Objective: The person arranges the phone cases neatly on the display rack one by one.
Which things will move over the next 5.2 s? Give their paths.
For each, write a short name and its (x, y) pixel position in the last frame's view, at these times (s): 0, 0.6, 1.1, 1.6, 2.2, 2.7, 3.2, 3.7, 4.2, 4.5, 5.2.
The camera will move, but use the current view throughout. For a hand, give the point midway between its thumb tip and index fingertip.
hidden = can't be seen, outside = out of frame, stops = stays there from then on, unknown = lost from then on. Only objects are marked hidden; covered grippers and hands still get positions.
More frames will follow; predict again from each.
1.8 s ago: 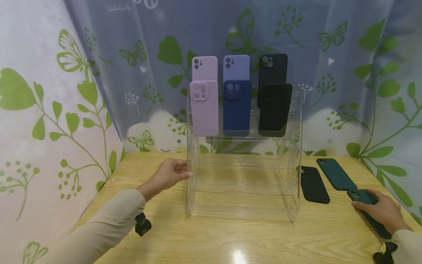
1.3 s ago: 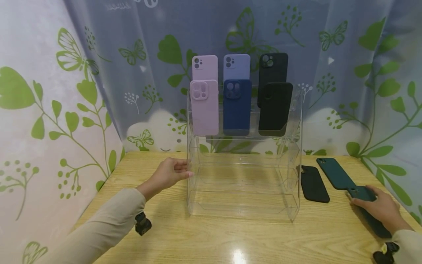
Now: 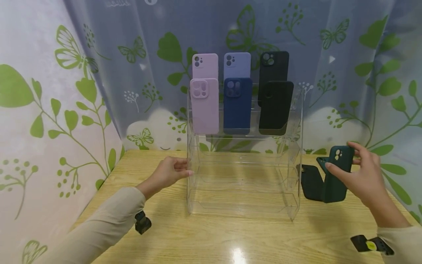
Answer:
dark green phone case: (338, 174) (315, 159) (295, 137) (284, 132) (275, 137) stops
right hand: (332, 151) (318, 138) (302, 120) (285, 116) (274, 120) (272, 119) (270, 120) (276, 119) (296, 123) (305, 129) (316, 148)

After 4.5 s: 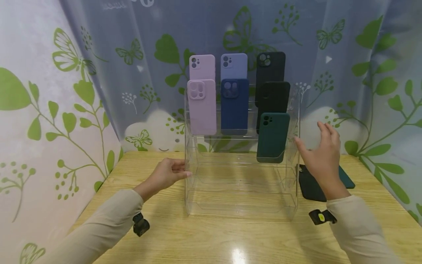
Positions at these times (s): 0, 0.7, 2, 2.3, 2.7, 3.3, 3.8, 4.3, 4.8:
black phone case: (311, 184) (311, 184) (311, 183) (316, 190) (320, 195) (319, 194) (325, 186) (328, 178) (320, 168)
right hand: (302, 129) (314, 148) (302, 172) (303, 178) (304, 179) (303, 177) (309, 166) (314, 155) (311, 144)

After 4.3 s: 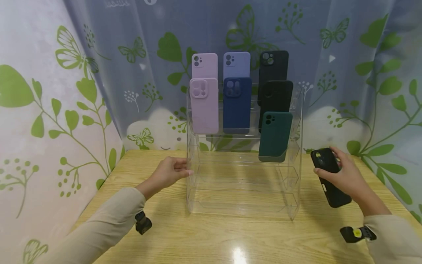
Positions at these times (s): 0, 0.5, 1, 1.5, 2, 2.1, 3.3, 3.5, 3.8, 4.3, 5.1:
black phone case: (330, 177) (323, 168) (295, 157) (260, 144) (247, 134) (245, 132) (237, 136) stops
right hand: (316, 155) (314, 144) (291, 134) (261, 126) (250, 119) (246, 118) (235, 119) (235, 119) (235, 119) (238, 123) (260, 126)

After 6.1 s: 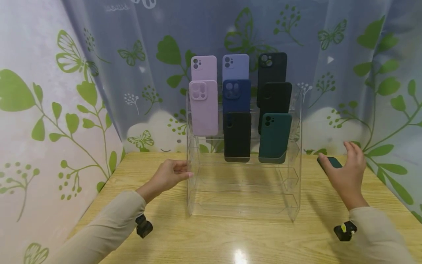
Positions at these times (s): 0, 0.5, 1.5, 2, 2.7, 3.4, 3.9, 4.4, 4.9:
dark green phone case: (334, 169) (334, 169) (336, 172) (334, 177) (337, 193) (336, 193) (335, 191) (335, 190) (330, 186)
right hand: (326, 147) (336, 162) (334, 174) (337, 180) (337, 185) (312, 178) (309, 181) (309, 179) (310, 167)

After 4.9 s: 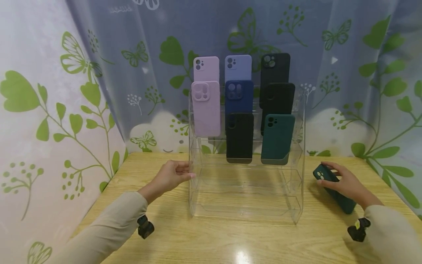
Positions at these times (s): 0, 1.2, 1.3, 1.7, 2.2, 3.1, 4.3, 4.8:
dark green phone case: (334, 188) (323, 158) (319, 156) (294, 151) (257, 146) (218, 128) (206, 138) (205, 138)
right hand: (313, 169) (316, 136) (312, 135) (291, 130) (255, 126) (219, 110) (204, 119) (206, 122)

